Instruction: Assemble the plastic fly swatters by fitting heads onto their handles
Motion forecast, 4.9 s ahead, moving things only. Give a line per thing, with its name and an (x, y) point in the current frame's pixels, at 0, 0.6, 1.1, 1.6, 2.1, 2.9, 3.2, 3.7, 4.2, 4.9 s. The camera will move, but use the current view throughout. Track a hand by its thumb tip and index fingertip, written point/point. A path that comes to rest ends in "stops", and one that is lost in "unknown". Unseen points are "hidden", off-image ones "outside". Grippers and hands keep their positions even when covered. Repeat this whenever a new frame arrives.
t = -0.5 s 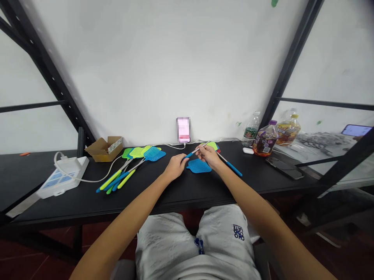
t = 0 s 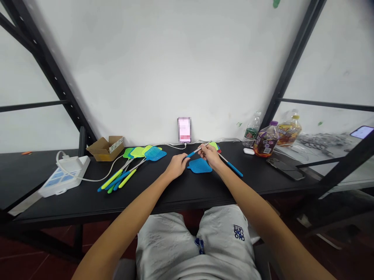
blue swatter head: (200, 166) (200, 166) (200, 166) (200, 166) (200, 166) (200, 166) (199, 166) (198, 164) (208, 144) (208, 147)
blue swatter handle: (187, 158) (186, 158) (178, 158) (178, 160) (181, 160) (179, 161) (175, 157) hidden hidden hidden
metal swatter rod: (202, 147) (206, 146) (207, 149) (206, 150) (199, 152) (194, 152) (184, 149) (185, 149) (186, 150) (188, 154)
left hand: (190, 158)/(190, 161) (186, 156)/(188, 164) (180, 159)/(179, 159) (180, 162)/(178, 161) (183, 161)/(184, 161) (186, 159)/(187, 160) (179, 156)/(181, 155) (178, 155)/(180, 157) (175, 157)/(179, 158) (176, 158)/(180, 160)
right hand: (201, 143)/(200, 149) (212, 137)/(211, 144) (210, 145)/(210, 147) (208, 146)/(208, 149) (207, 146)/(206, 148) (195, 151)/(194, 154) (195, 161)/(203, 157) (196, 162)/(203, 158) (214, 141)/(215, 145) (212, 141)/(214, 147)

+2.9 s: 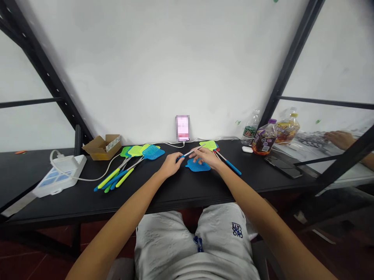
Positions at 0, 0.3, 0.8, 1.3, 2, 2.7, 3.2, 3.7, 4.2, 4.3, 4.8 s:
blue swatter head: (198, 166) (198, 164) (197, 163) (207, 143) (207, 145) (204, 131) (215, 124) (211, 143) stops
blue swatter handle: (178, 159) (174, 155) hidden hidden hidden hidden (223, 166) hidden hidden hidden hidden
metal swatter rod: (192, 151) (183, 147) (184, 147) (185, 148) (186, 152) (185, 147) (219, 145) hidden hidden hidden hidden
blue swatter head: (153, 152) (153, 152) (153, 152) (153, 152) (153, 152) (153, 152) (153, 152) (151, 151) (180, 144) (195, 150) (197, 155)
blue swatter handle: hidden hidden hidden hidden hidden hidden hidden hidden (130, 172) (145, 162) (152, 168)
metal swatter rod: hidden hidden hidden hidden hidden hidden hidden hidden (163, 153) (177, 154) (180, 159)
left hand: (184, 157)/(185, 158) (178, 155)/(179, 153) (177, 154)/(179, 155) (174, 155)/(178, 157) (175, 157)/(179, 159) (179, 155)/(182, 157) (166, 155)/(166, 153) (138, 162)/(133, 166) (161, 156)/(161, 156) (173, 156)/(174, 156) (183, 160)/(182, 163)
right hand: (194, 149)/(193, 153) (193, 159)/(202, 155) (195, 160)/(202, 157) (213, 139)/(214, 143) (211, 139)/(213, 145) (208, 138)/(208, 141) (214, 138)/(215, 147) (217, 152)/(220, 151) (207, 141)/(206, 149) (205, 143)/(205, 149) (204, 154)/(205, 155)

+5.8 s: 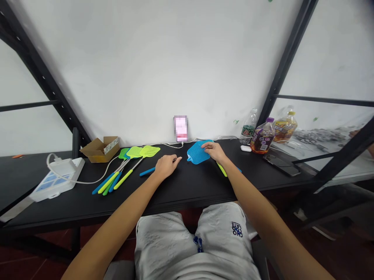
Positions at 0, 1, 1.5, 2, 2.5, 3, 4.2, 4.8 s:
blue swatter head: (199, 152) (195, 159) (195, 159) (195, 159) (195, 159) (195, 159) (195, 159) (193, 155)
blue swatter handle: (147, 172) (179, 158) (184, 157) (173, 152) (176, 157) (178, 157) (178, 160) hidden
metal swatter rod: (178, 159) (194, 148) (202, 144) (203, 148) (204, 152) hidden (191, 150) (181, 150)
left hand: (181, 158)/(176, 164) (184, 158)/(185, 158) (185, 158)/(184, 162) (173, 155)/(174, 156) (176, 158)/(175, 158) (178, 160)/(177, 160) (183, 158)/(184, 158) (175, 156)/(177, 157)
right hand: (205, 151)/(202, 148) (197, 143)/(199, 151) (198, 143)/(196, 148) unknown

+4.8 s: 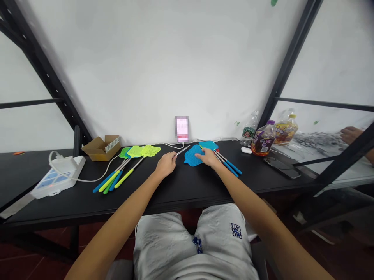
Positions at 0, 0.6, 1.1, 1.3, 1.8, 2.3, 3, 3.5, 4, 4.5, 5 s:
blue swatter head: (194, 156) (203, 143) (203, 145) (203, 146) (203, 141) (212, 135) (210, 142) (208, 144) stops
metal swatter rod: (182, 150) (185, 151) (185, 154) (186, 155) (186, 153) (191, 156) (216, 154) hidden hidden hidden hidden
lime swatter head: (151, 150) (151, 150) (151, 150) (151, 150) (151, 150) (151, 150) (153, 150) (155, 147) (189, 153) (193, 153) (190, 155)
lime swatter handle: (124, 178) (124, 178) (124, 178) (124, 178) (124, 178) (124, 178) (122, 180) (133, 177) (146, 173) (145, 173) (155, 169)
metal swatter rod: (138, 163) (138, 163) (138, 163) (138, 163) (138, 163) (138, 163) hidden hidden (176, 160) (177, 160) (183, 158)
left hand: (176, 156)/(178, 158) (177, 157)/(179, 158) (177, 159)/(179, 161) (178, 160)/(180, 163) (179, 159)/(181, 162) (188, 160)/(188, 164) (146, 160)/(144, 158) (151, 159)/(149, 159) (176, 161)/(177, 163) (178, 160)/(176, 165) (183, 160)/(186, 160)
right hand: (196, 154)/(201, 151) (209, 142)/(209, 144) (208, 142)/(207, 144) (208, 143)/(206, 144) (207, 140)/(207, 140) (194, 147)/(194, 153) (215, 153)/(216, 153) (214, 147)/(214, 149) (197, 152)/(198, 151) (201, 148)/(202, 152) (191, 154)/(193, 159)

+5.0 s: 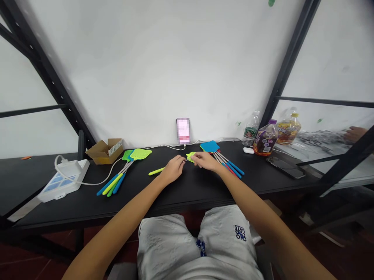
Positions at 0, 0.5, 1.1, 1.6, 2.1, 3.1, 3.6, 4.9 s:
lime swatter head: (191, 156) (196, 158) (196, 158) (196, 158) (196, 158) (195, 157) hidden (204, 150)
lime swatter handle: (157, 171) (181, 161) (184, 159) (177, 157) (181, 161) (181, 160) hidden (158, 164)
metal swatter rod: (185, 160) (195, 152) (207, 144) (193, 156) (206, 148) (193, 150) (183, 150) (185, 154)
left hand: (184, 162)/(188, 162) (187, 160)/(186, 163) (186, 160)/(185, 165) (178, 158)/(180, 157) (186, 162)/(186, 163) (185, 159)/(186, 160) (178, 157)/(179, 158) (177, 159)/(178, 161)
right hand: (192, 156)/(194, 160) (202, 143)/(205, 151) (209, 138)/(208, 147) (195, 157)/(199, 163) (205, 142)/(203, 148) (191, 158)/(196, 153) unknown

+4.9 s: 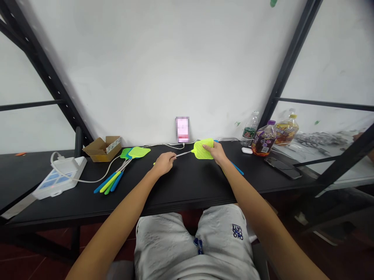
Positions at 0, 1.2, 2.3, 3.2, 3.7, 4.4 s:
lime swatter head: (203, 149) (216, 128) (212, 144) stops
lime swatter handle: (157, 163) (225, 167) hidden hidden hidden hidden
metal swatter rod: (183, 153) (219, 146) hidden hidden hidden hidden
lime swatter head: (139, 152) (139, 152) (148, 140) (188, 152) (191, 162) (191, 162)
lime swatter handle: (110, 182) (110, 182) (115, 177) (142, 173) (141, 173) (182, 158)
metal swatter rod: hidden hidden hidden (173, 158) (175, 163) (195, 150)
left hand: (175, 158)/(177, 160) (166, 153)/(166, 155) (139, 153)/(140, 152) (175, 160)/(174, 162) (178, 162)/(172, 167) (185, 159)/(185, 161)
right hand: (202, 145)/(203, 144) (215, 139)/(216, 149) (216, 144)/(217, 149) (196, 160)/(200, 161) (206, 148)/(206, 152) (201, 141)/(203, 150)

